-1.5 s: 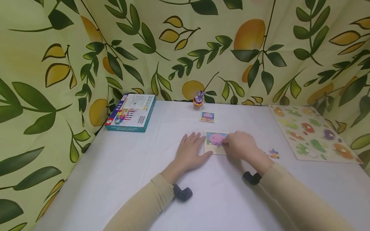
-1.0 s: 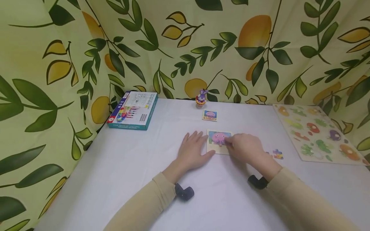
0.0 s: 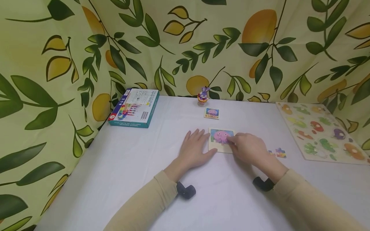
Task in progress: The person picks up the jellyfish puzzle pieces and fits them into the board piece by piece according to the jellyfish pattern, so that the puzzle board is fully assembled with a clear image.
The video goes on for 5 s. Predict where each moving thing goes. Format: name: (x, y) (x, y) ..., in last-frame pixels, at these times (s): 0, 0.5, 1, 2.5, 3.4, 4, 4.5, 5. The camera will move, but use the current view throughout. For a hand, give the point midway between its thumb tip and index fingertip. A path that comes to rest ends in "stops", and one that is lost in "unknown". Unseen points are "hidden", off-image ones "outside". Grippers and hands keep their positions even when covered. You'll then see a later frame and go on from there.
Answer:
right hand: (231, 143) (232, 143) (229, 139) (234, 142) (233, 142) (231, 143) (232, 140) (237, 134)

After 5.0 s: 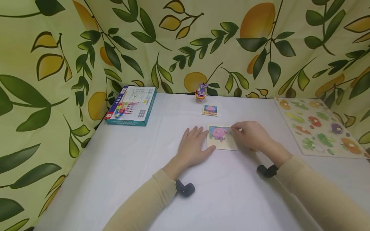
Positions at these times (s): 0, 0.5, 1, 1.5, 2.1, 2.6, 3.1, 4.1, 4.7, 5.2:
right hand: (235, 131) (232, 136) (231, 137) (231, 139) (230, 139) (230, 138) (230, 140) (245, 138) (253, 142) (257, 149)

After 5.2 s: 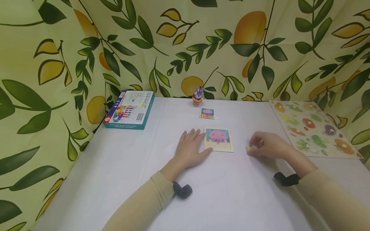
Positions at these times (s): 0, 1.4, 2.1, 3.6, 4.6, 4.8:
orange and yellow jigsaw piece: (251, 149) (219, 145) (211, 144) stops
right hand: (252, 150) (222, 141) (214, 142) (226, 141) (262, 146) (263, 150)

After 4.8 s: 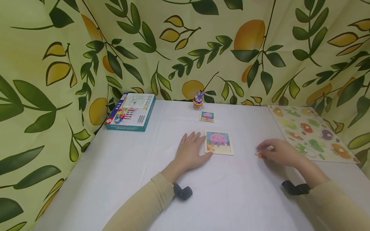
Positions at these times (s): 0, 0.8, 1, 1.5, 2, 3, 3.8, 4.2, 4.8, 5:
pink and orange jigsaw piece: (259, 154) (252, 153) (244, 150) (230, 146) (220, 147) stops
right hand: (262, 153) (257, 154) (250, 151) (234, 145) (225, 146) (220, 148) (250, 145) (265, 147) (275, 154) (275, 155)

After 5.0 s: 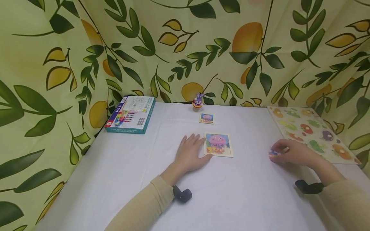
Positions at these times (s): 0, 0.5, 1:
blue, purple and orange jigsaw piece: (273, 153) (258, 152) (241, 150)
right hand: (275, 156) (261, 152) (245, 149)

